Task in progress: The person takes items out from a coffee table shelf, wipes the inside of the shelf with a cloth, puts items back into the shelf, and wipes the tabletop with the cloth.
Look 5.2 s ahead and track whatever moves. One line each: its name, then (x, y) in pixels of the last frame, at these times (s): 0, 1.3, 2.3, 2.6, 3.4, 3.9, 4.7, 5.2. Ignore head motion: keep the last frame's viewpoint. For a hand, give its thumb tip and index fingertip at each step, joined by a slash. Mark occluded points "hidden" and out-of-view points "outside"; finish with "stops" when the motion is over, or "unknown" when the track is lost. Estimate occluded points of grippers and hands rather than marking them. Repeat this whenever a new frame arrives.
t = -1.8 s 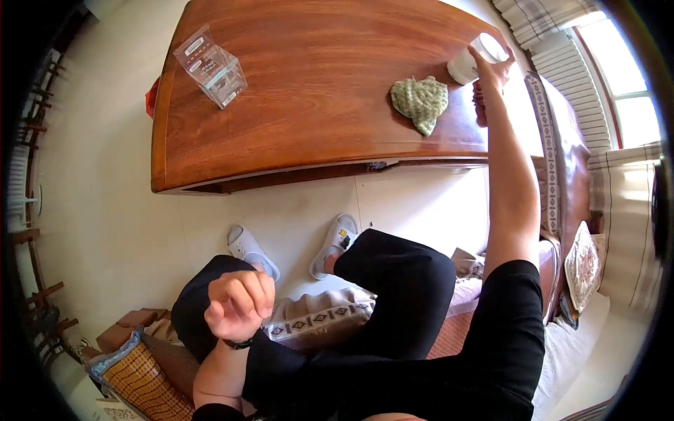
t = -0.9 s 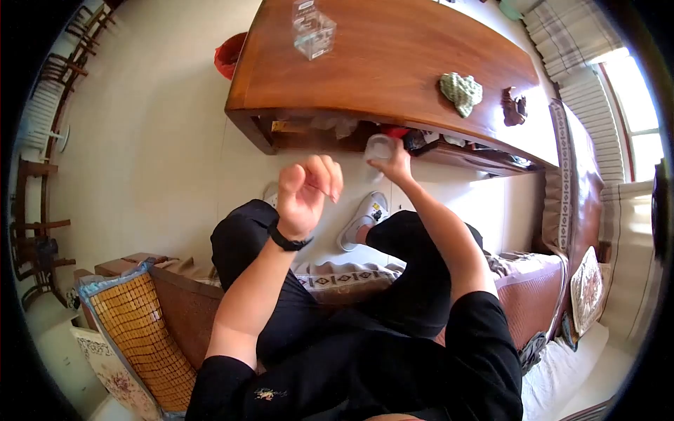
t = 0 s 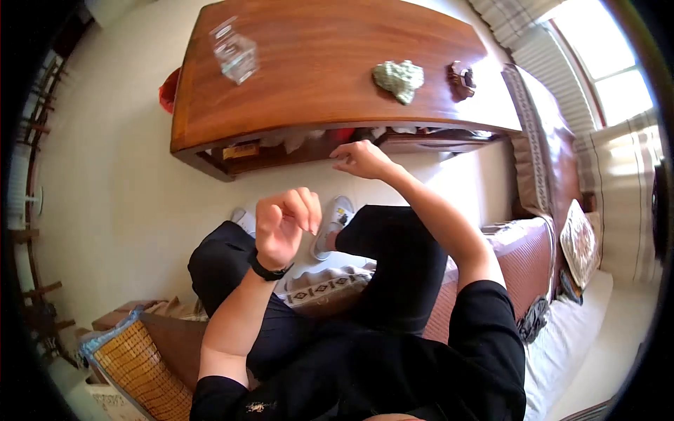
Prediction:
reddish-brown lobster figurine: (461, 80) (463, 80) (460, 77) (460, 67) (366, 25) stops
left hand: (269, 208)/(302, 232) (293, 187)/(310, 214) (302, 192)/(320, 216) (311, 184)/(330, 211) (266, 175)/(302, 204) (262, 178)/(300, 206) (280, 331)/(294, 309) (194, 99)/(200, 87)
right hand: (338, 167)/(337, 156) (459, 75)/(472, 74) (458, 82)/(469, 80) (458, 71)/(471, 72) (362, 29)/(378, 25) (359, 31)/(377, 24) (339, 250)/(330, 258) (246, 111)/(259, 89)

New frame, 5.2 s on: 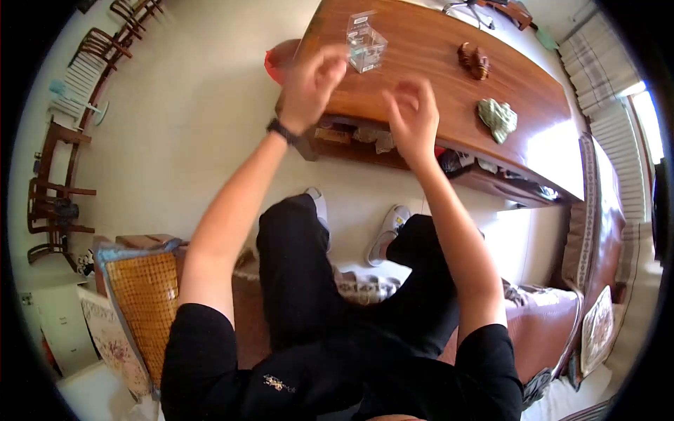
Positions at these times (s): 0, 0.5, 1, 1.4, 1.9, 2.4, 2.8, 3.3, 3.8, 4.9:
clear plastic box: (365, 46) (372, 46) (368, 4) outside hidden hidden hidden hidden hidden hidden
green checkered cloth: (497, 118) (497, 118) (497, 118) (497, 118) (497, 118) (499, 113) (489, 128) (488, 57) (494, 34) (391, 8)
left hand: (344, 64)/(348, 57) (365, 30)/(364, 22) outside outside outside outside (488, 39)/(483, 43) (487, 28)/(476, 33) outside outside
right hand: (385, 94)/(400, 80) (365, 46)/(392, 17) outside outside outside (498, 90)/(502, 88) (501, 118)/(501, 118) (540, 44)/(524, 42) (517, 22)/(509, 15) (441, 6)/(442, 6)

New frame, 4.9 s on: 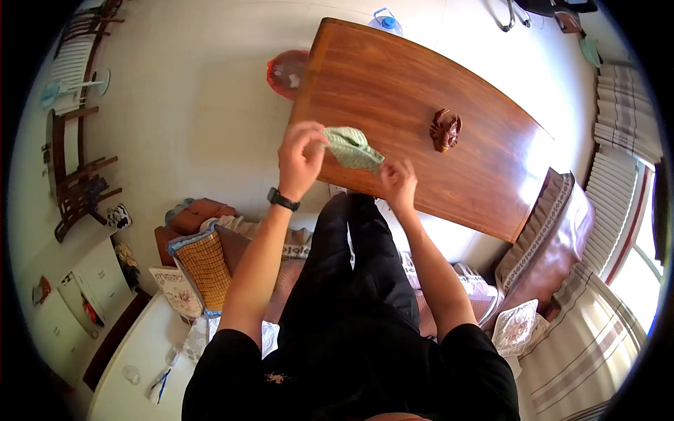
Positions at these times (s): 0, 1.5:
green checkered cloth: (352, 148) (402, 153)
left hand: (319, 142)/(324, 141) (405, 156)/(406, 158)
right hand: (384, 169)/(388, 165) (395, 229)/(394, 224)

